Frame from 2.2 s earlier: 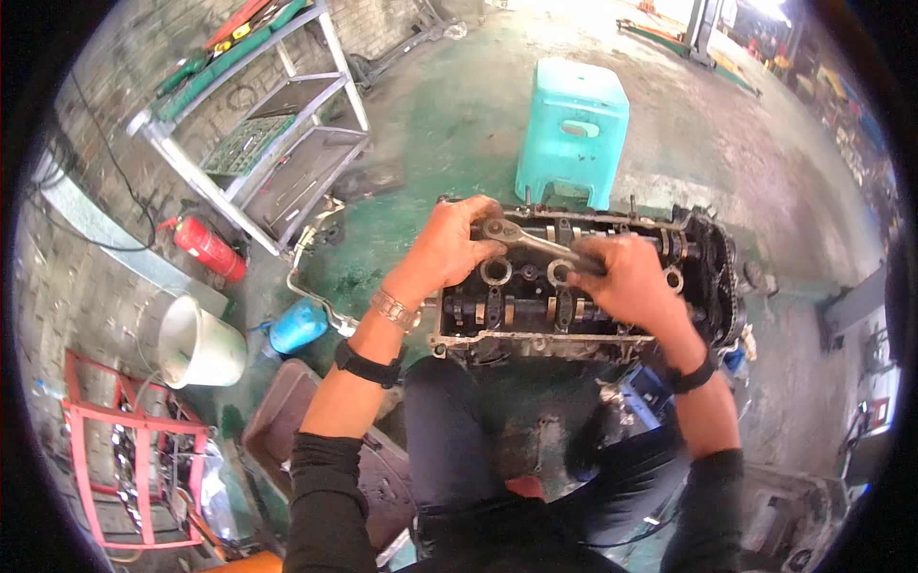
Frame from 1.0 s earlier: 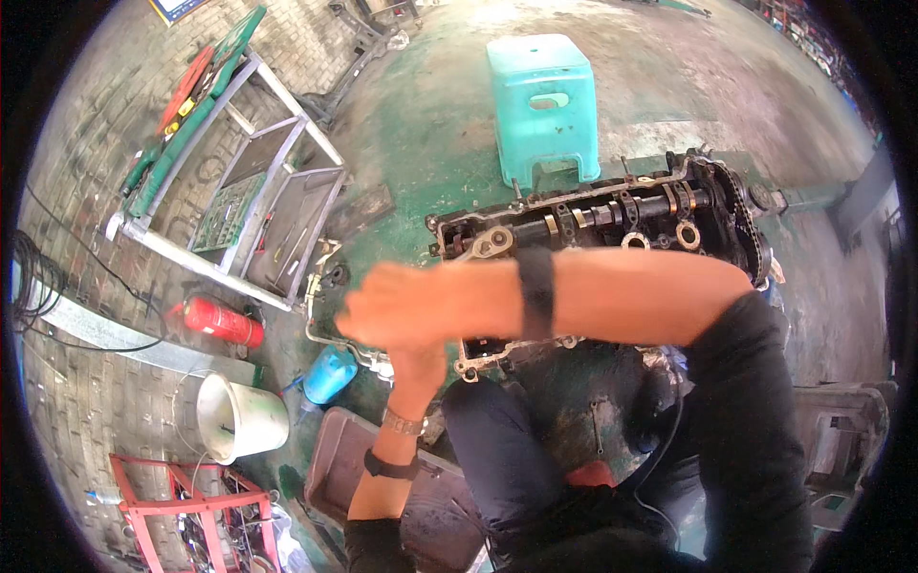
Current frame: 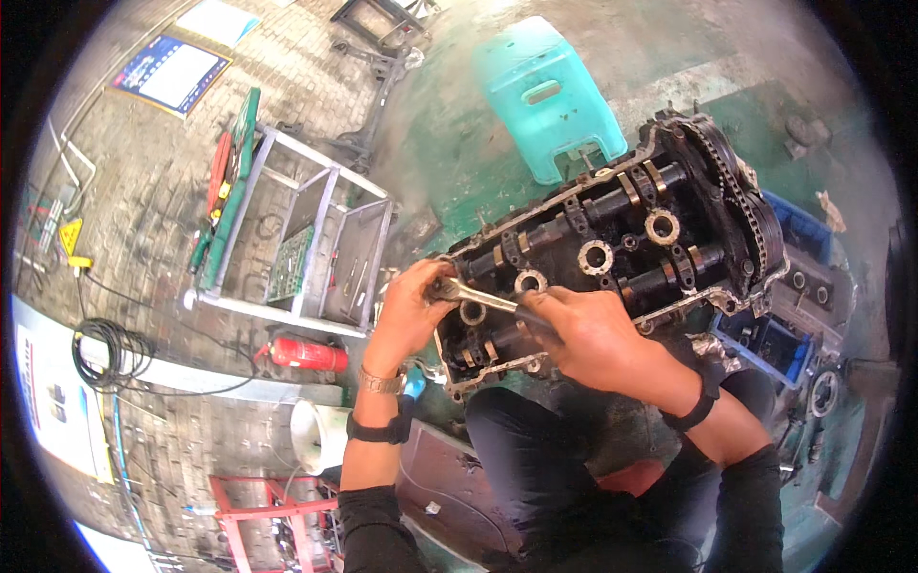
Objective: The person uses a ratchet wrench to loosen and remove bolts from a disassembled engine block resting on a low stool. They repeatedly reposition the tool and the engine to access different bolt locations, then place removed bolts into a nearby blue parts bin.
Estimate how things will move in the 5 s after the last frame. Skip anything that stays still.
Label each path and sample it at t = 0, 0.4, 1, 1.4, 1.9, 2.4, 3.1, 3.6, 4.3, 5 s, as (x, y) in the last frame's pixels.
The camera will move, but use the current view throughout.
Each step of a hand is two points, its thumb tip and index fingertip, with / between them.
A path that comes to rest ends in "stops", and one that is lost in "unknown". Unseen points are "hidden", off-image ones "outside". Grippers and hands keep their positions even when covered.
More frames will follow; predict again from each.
ratchet wrench with black grip: (499, 304) (491, 301) (560, 298) (593, 284) (589, 278) (586, 277) (582, 279) (585, 281) (581, 285) (580, 286)
left hand: (452, 304)/(452, 273) (436, 305)/(435, 274) (442, 287)/(438, 270) (441, 290)/(435, 282) (438, 289)/(431, 280) (436, 286)/(426, 283) (440, 288)/(431, 287) (437, 283)/(426, 288) (437, 283)/(427, 285) (431, 288)/(430, 271)
right hand: (539, 331)/(530, 303) (530, 328)/(524, 296) (604, 327)/(614, 306) (629, 320)/(638, 300) (621, 316)/(634, 302) (623, 314)/(628, 297) (620, 315)/(626, 301) (620, 316)/(628, 294) stops

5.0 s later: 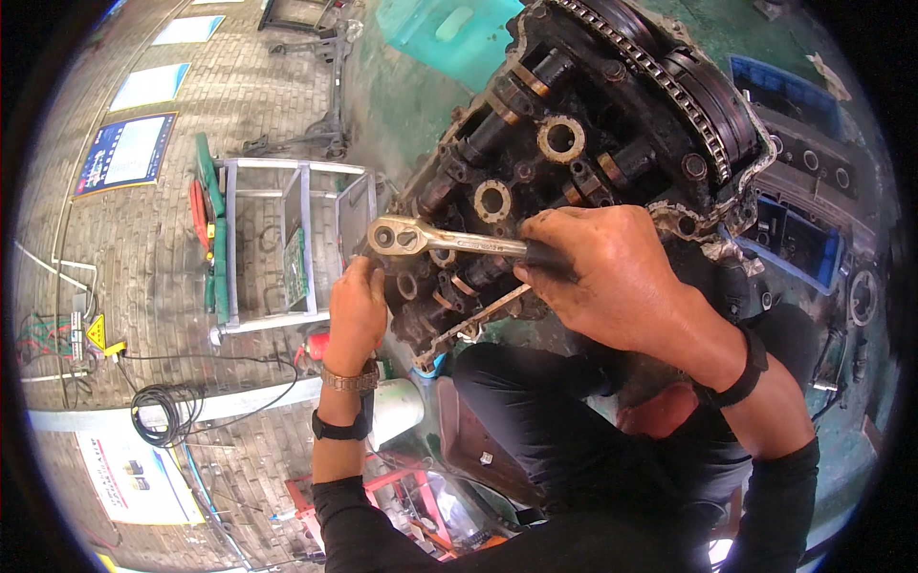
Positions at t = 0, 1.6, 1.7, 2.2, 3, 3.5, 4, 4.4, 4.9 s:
left hand: (376, 270)/(372, 254) (374, 266)/(369, 267) (374, 267)/(370, 264) (375, 274)/(371, 263) (372, 265)/(367, 274) (374, 272)/(370, 264) (369, 272)/(364, 264) (341, 286)/(330, 278) (327, 275)/(332, 268)

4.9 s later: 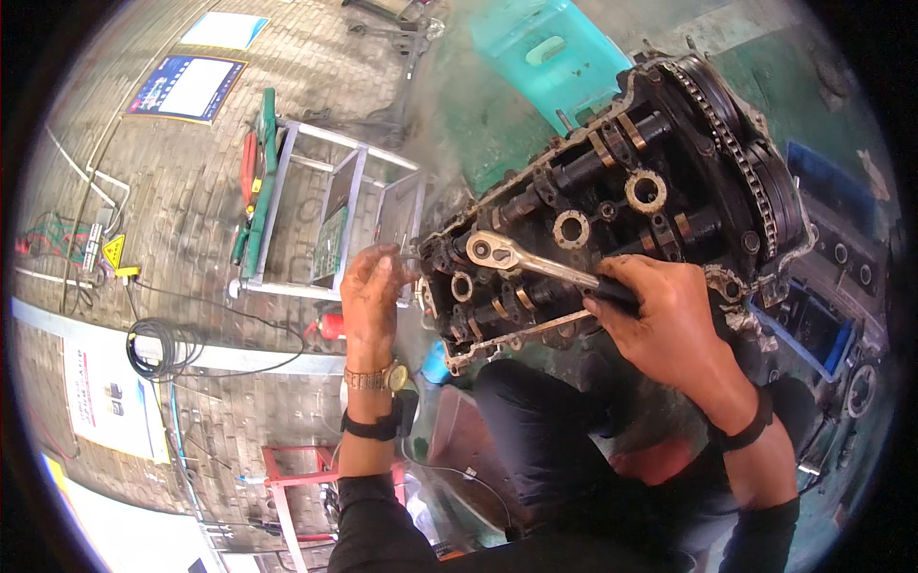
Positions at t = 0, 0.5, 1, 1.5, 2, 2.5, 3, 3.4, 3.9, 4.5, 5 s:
ratchet wrench with black grip: (554, 271) (569, 264) (556, 229) (489, 232) (496, 233) (501, 226) (495, 201) (494, 162) (480, 155) (430, 212) (448, 284)
small dark bolt: (400, 258) (420, 242) (426, 230) (431, 218) (439, 209) (447, 202) hidden hidden hidden hidden hidden
left hand: (386, 256)/(391, 252) (398, 239)/(407, 240) (422, 234)/(430, 226) (431, 211)/(441, 210) (442, 209)/(450, 198) (454, 208)/(460, 198) (452, 211)/(461, 204) (456, 209)/(464, 217) (452, 203)/(462, 218) (458, 268)/(458, 272) (437, 322)/(442, 325)
right hand: (598, 303)/(602, 272) (609, 300)/(617, 268) (585, 274)/(594, 248) (507, 258)/(519, 237) (516, 269)/(520, 238) (517, 263)/(522, 226) (544, 206)/(507, 184) (532, 152)/(530, 108) (473, 126)/(500, 83) (417, 225)/(391, 224) (461, 356)/(447, 352)

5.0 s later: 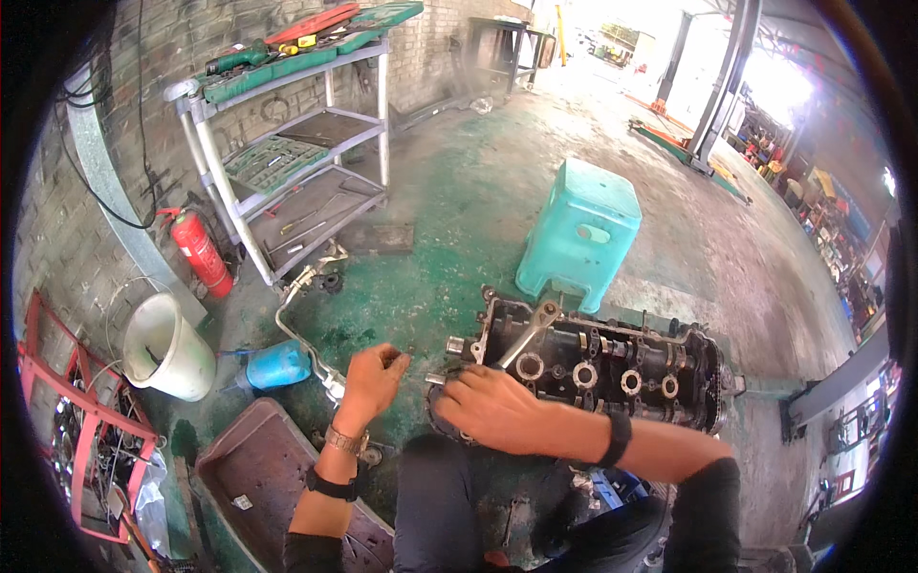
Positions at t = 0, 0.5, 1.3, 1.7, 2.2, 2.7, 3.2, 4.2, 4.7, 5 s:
ratchet wrench with black grip: (512, 352) (569, 362) (600, 303) (539, 276) (603, 273) (593, 480) (545, 494) (562, 491) (702, 374) (623, 324)
left hand: (406, 360)/(398, 364) (524, 311)/(512, 294) (556, 319)/(542, 307) (563, 345)/(550, 328) (505, 334)/(500, 328) (526, 322)/(519, 312) (507, 313)/(500, 304) (511, 311)/(499, 303) (522, 300)/(505, 299) (531, 289)/(518, 304)
right hand: (466, 419)/(452, 407) (587, 438)/(584, 429) (638, 296)/(633, 294) (513, 259)/(521, 244) (595, 256)/(604, 240) (572, 491)/(585, 468) (537, 505)/(547, 484) (550, 506)/(560, 484) (682, 398)/(676, 379) (652, 344)/(649, 336)

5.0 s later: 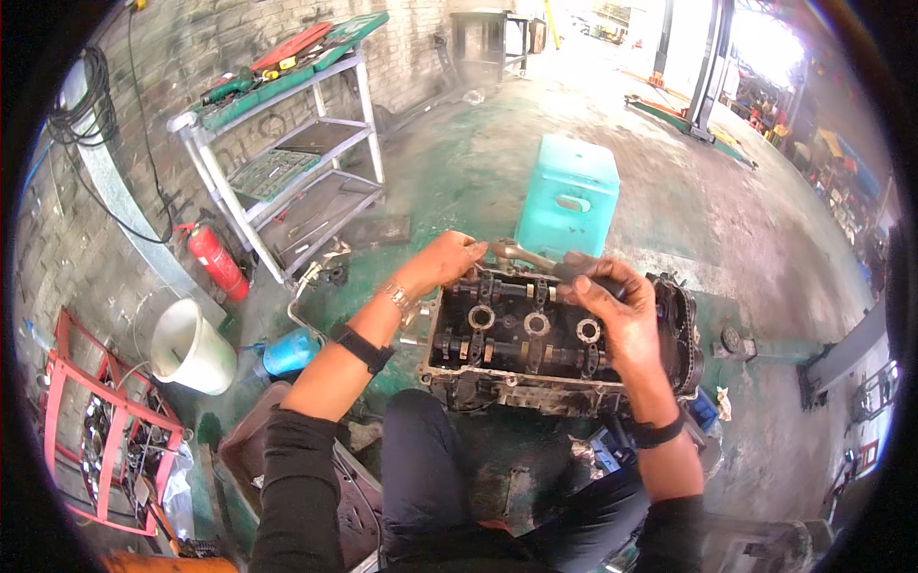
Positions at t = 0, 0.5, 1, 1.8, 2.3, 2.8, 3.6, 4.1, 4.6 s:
ratchet wrench with black grip: (545, 264) (528, 290) (528, 297) (542, 292) (540, 249) (407, 245) (530, 303) (540, 253) (494, 227)
left hand: (483, 250)/(476, 266) (495, 249)/(491, 260) (493, 253)/(489, 257) (495, 258)/(489, 258) (501, 261)/(488, 268) (447, 305)/(441, 307) (478, 253)/(475, 248) (498, 262)/(488, 262) (494, 293)/(484, 275)
right hand: (576, 280)/(576, 274) (560, 315)/(554, 313) (550, 327)/(547, 323) (578, 317)/(580, 304) (559, 227)/(568, 236) (423, 262)/(410, 243) (559, 359)/(554, 342) (579, 256)/(582, 229) (483, 203)/(486, 165)

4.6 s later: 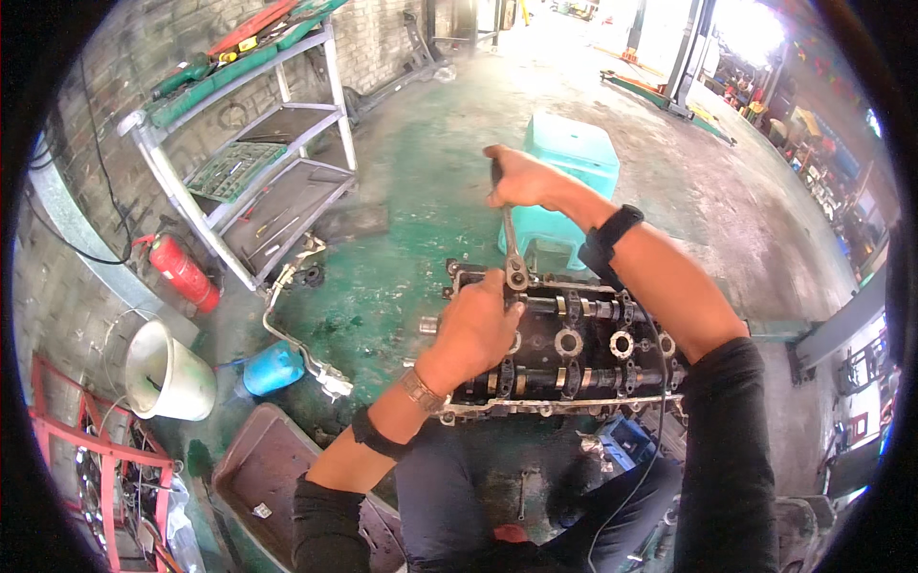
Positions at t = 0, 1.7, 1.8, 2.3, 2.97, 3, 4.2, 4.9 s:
ratchet wrench with black grip: (508, 226) (580, 275) (610, 276) (536, 471) (546, 463) (547, 463) (554, 448) (561, 440)
left hand: (516, 308)/(502, 286) (480, 292)/(476, 283) (487, 290)/(482, 279) (476, 282)/(472, 275) (469, 276)/(455, 270) (471, 275)/(456, 269) (468, 273)/(450, 268) (457, 257)/(431, 251)
right hand: (491, 197)/(489, 150) (590, 320)/(599, 302) (602, 328)/(612, 319) (562, 473)/(568, 457) (567, 469)/(575, 454) (567, 470)/(576, 455) (572, 460)/(581, 445) (576, 454)/(584, 442)

